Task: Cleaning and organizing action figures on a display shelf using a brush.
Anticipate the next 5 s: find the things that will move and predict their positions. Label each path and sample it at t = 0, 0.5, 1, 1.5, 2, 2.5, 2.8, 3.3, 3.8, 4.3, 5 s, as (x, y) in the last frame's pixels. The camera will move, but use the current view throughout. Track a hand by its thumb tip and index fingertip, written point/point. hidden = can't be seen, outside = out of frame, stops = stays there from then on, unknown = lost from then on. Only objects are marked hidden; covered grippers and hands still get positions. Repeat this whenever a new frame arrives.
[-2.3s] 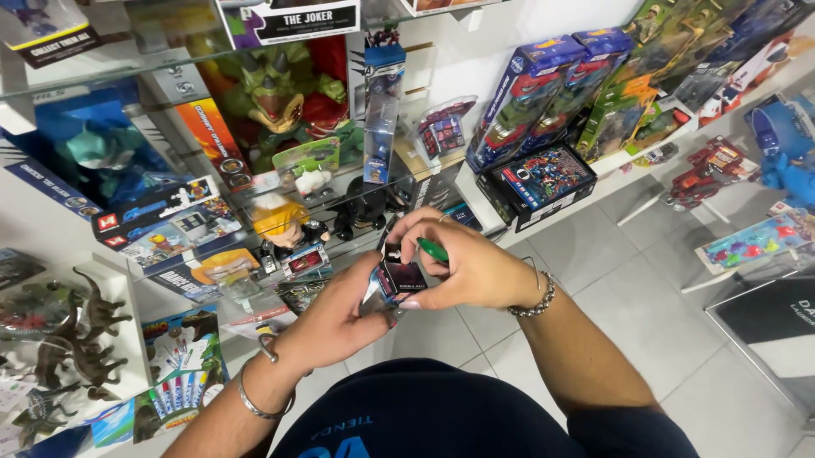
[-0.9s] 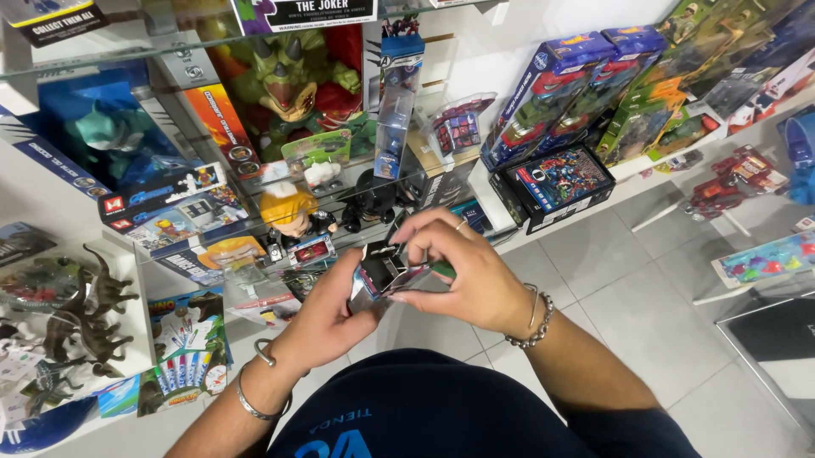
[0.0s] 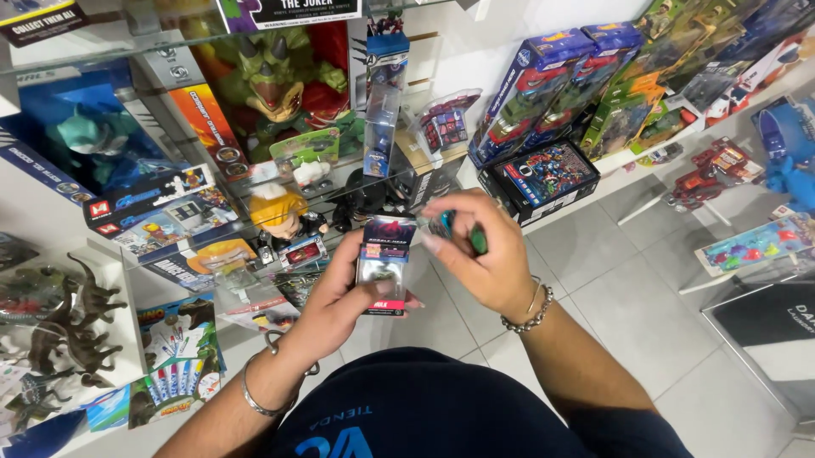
small Hulk keychain box: (385, 265) (364, 269) (359, 258) (384, 305) (373, 290) (381, 282) (389, 277) (428, 263) (446, 236) (422, 291) (403, 320)
paintbrush with green and black handle: (476, 239) (466, 250) (469, 250) (457, 278) (430, 258) (450, 259) (462, 251) (497, 255) (508, 261) (482, 289) (464, 298)
Hulk keychain figure in clear plastic insert: (382, 271) (383, 289) (384, 307) (384, 324) (374, 306) (379, 297) (399, 290) (433, 277) (448, 251) (420, 301) (401, 323)
left hand: (388, 287)/(394, 230) (373, 280)/(362, 226) (359, 296)/(354, 239) (400, 355)/(384, 277) (395, 340)/(390, 256) (393, 321)/(382, 258) (406, 325)/(401, 247) (430, 342)/(397, 225) (445, 295)/(424, 235) (437, 352)/(412, 289) (395, 354)/(389, 304)
right hand: (433, 242)/(432, 207) (533, 236)/(497, 237) (508, 233)/(491, 242) (418, 292)/(404, 276) (402, 299)/(374, 260) (403, 276)/(405, 246) (412, 270)/(425, 254) (456, 243)/(472, 240) (472, 242)/(473, 238) (452, 269)/(442, 262) (439, 318)/(425, 306)

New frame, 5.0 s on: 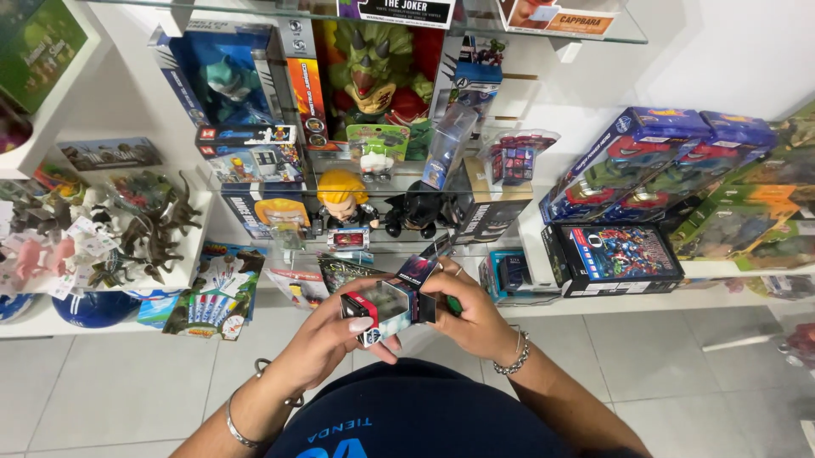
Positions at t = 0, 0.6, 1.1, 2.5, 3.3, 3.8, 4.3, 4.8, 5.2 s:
small Hulk keychain box: (388, 302) (306, 266) (267, 254) (237, 164) outside outside stops
paintbrush with green and black handle: (453, 305) (392, 273) (352, 270) (402, 294) (412, 295) (403, 299) (405, 284) (413, 280) (421, 283)
Hulk keychain figure in clear plastic insert: (386, 303) (310, 267) (272, 257) (405, 228) (407, 233) (394, 239) (358, 268) (359, 259) (366, 262)
left hand: (367, 324)/(384, 284) (297, 281)/(323, 249) (255, 273)/(285, 239) (276, 220)/(244, 144) outside (331, 14)/outside (343, 223)/(392, 252) (346, 240)/(381, 248) (359, 247)/(379, 254)
right hand: (422, 313)/(415, 300) (362, 279)/(359, 266) (317, 288)/(325, 257) (425, 233)/(429, 204) (418, 245)/(424, 209) (406, 250)/(414, 214) (370, 274)/(383, 221) (386, 233)/(381, 218) (385, 243)/(384, 233)

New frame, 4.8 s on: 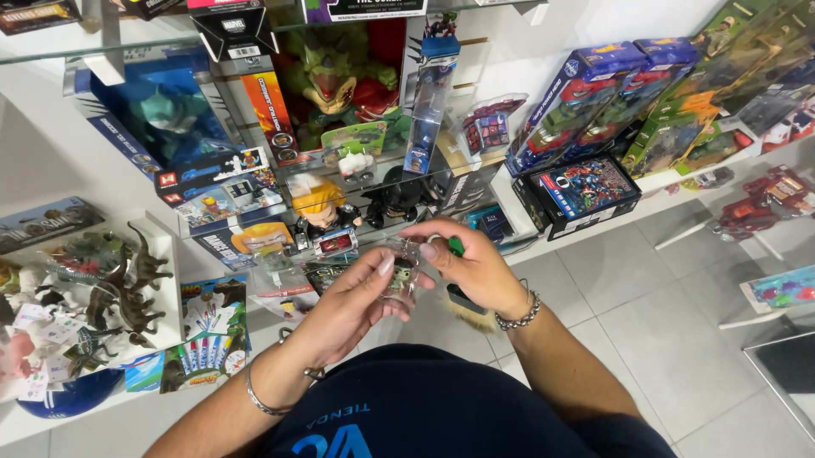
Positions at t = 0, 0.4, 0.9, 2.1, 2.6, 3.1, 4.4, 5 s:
paintbrush with green and black handle: (462, 282) (463, 280) (460, 253) (457, 294) (451, 291) (453, 296) (454, 291) (440, 233)
Hulk keychain figure in clear plastic insert: (401, 276) (403, 275) (397, 271) (402, 276) (397, 296) stops
left hand: (387, 263)/(414, 257) (395, 264)/(411, 263) (384, 255)/(401, 259) (386, 289)/(404, 268) (405, 316)/(420, 289) (393, 280)/(408, 277) (379, 272)/(416, 282) (378, 264)/(426, 294)
right hand: (423, 244)/(408, 229) (416, 251)/(410, 240) (416, 247)/(419, 242) (443, 263)/(445, 269) (425, 279)/(428, 281) (410, 297)/(415, 301) (404, 302)/(433, 283) (394, 258)/(404, 234)

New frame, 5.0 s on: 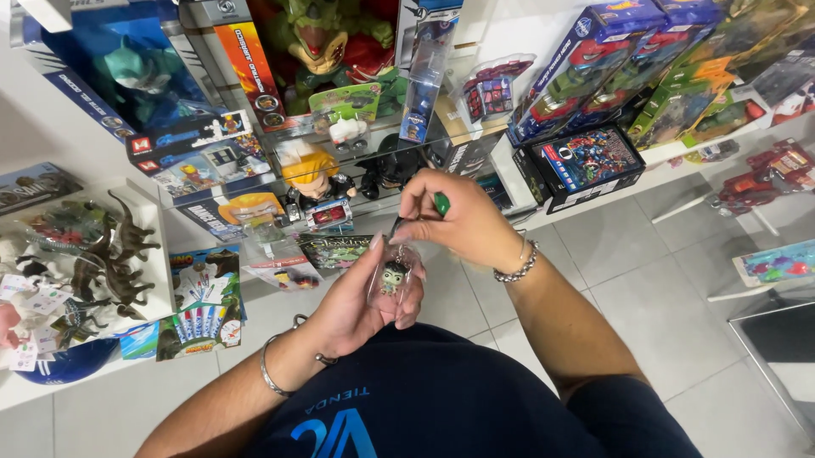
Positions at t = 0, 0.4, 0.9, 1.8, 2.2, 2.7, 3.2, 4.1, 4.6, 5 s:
paintbrush with green and black handle: (441, 206) (484, 207) (496, 213) (499, 230) (480, 236) (503, 199) (520, 190) (472, 235) (529, 282) (526, 321)
Hulk keychain figure in clear plastic insert: (392, 277) (367, 240) (380, 190) (381, 206) (366, 206) (377, 205) (398, 225) (421, 230) (482, 272) (473, 337)
left hand: (374, 238)/(425, 270) (340, 205)/(391, 225) (364, 139)/(396, 130) (365, 158)/(388, 145) (350, 162)/(373, 145) (358, 177)/(394, 181) (386, 209)/(410, 204) (393, 193)/(441, 203) outside/(216, 16) outside
right hand: (392, 232)/(402, 207) (527, 161)/(483, 169) (484, 203)/(485, 185) (490, 217)/(480, 204) (462, 228)/(453, 220) (488, 191)/(478, 180) (508, 178)/(498, 163) (405, 270)/(435, 183) (473, 306)/(487, 246) (483, 379)/(474, 295)

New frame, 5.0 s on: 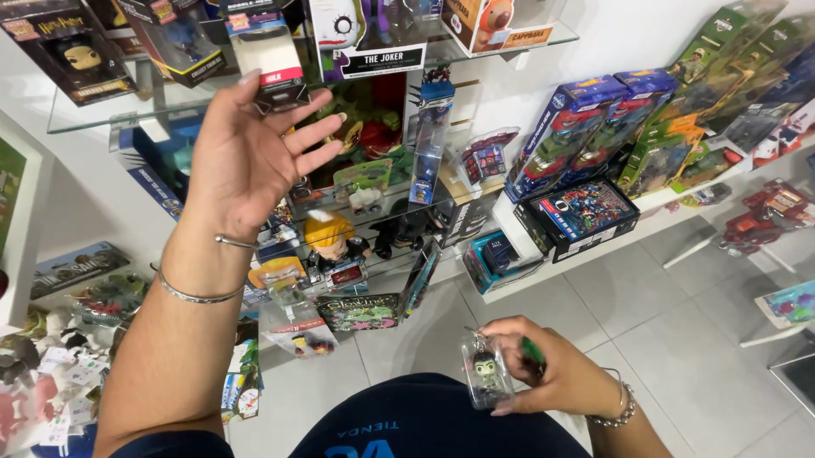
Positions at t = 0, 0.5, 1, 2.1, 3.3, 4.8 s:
small Hulk keychain box: (266, 53) (339, 172) (438, 283) (445, 302) (454, 285) (450, 296)
paintbrush with green and black handle: (532, 354) (545, 350) (600, 292) (525, 305) (508, 307) (499, 303)
Hulk keychain figure in clear plastic insert: (485, 373) (497, 381) (540, 283) hidden hidden hidden
left hand: (259, 84)/(269, 91) (345, 228)/(347, 195) (423, 320)/(422, 283) (440, 333)/(440, 305) (445, 316)/(435, 274) (427, 314)/(432, 289)
right hand: (498, 413)/(483, 333) (509, 387)/(490, 348) (556, 298)/(563, 245) (487, 310)/(474, 276) (466, 303)/(484, 279) (469, 312)/(464, 280)

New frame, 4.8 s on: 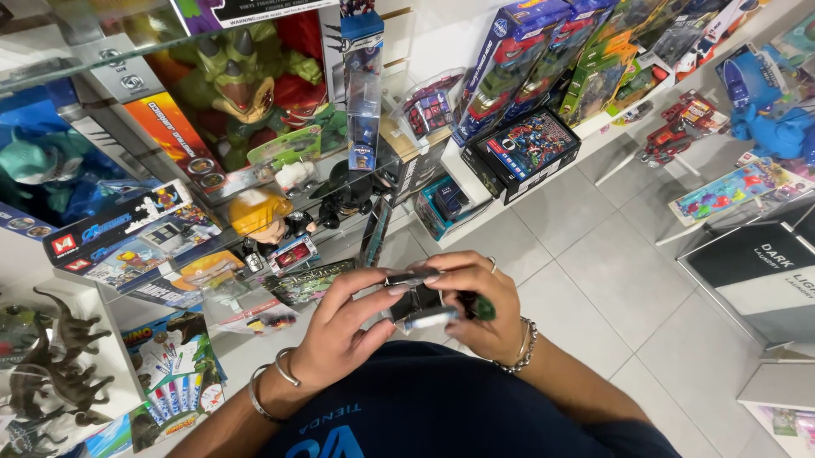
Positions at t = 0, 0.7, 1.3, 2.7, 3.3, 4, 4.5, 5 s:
small Hulk keychain box: (418, 300) (409, 300) (406, 298) (413, 315) (416, 299) (323, 286) (155, 216) outside
paintbrush with green and black handle: (478, 308) (474, 301) (463, 303) (480, 307) (485, 294) (398, 312) (299, 242) (158, 84)
left hand: (393, 319)/(395, 292) (389, 315)/(384, 289) (381, 311)/(386, 293) (407, 331)/(412, 322) (406, 327)/(400, 288) (332, 295)/(292, 241) (164, 297)/(21, 201) outside
right hand: (445, 325)/(432, 283) (427, 295)/(427, 276) (422, 289)/(413, 279) (429, 315)/(436, 290) (435, 304)/(441, 260) (338, 344)/(347, 239) (245, 252)/(183, 175) (88, 115)/outside

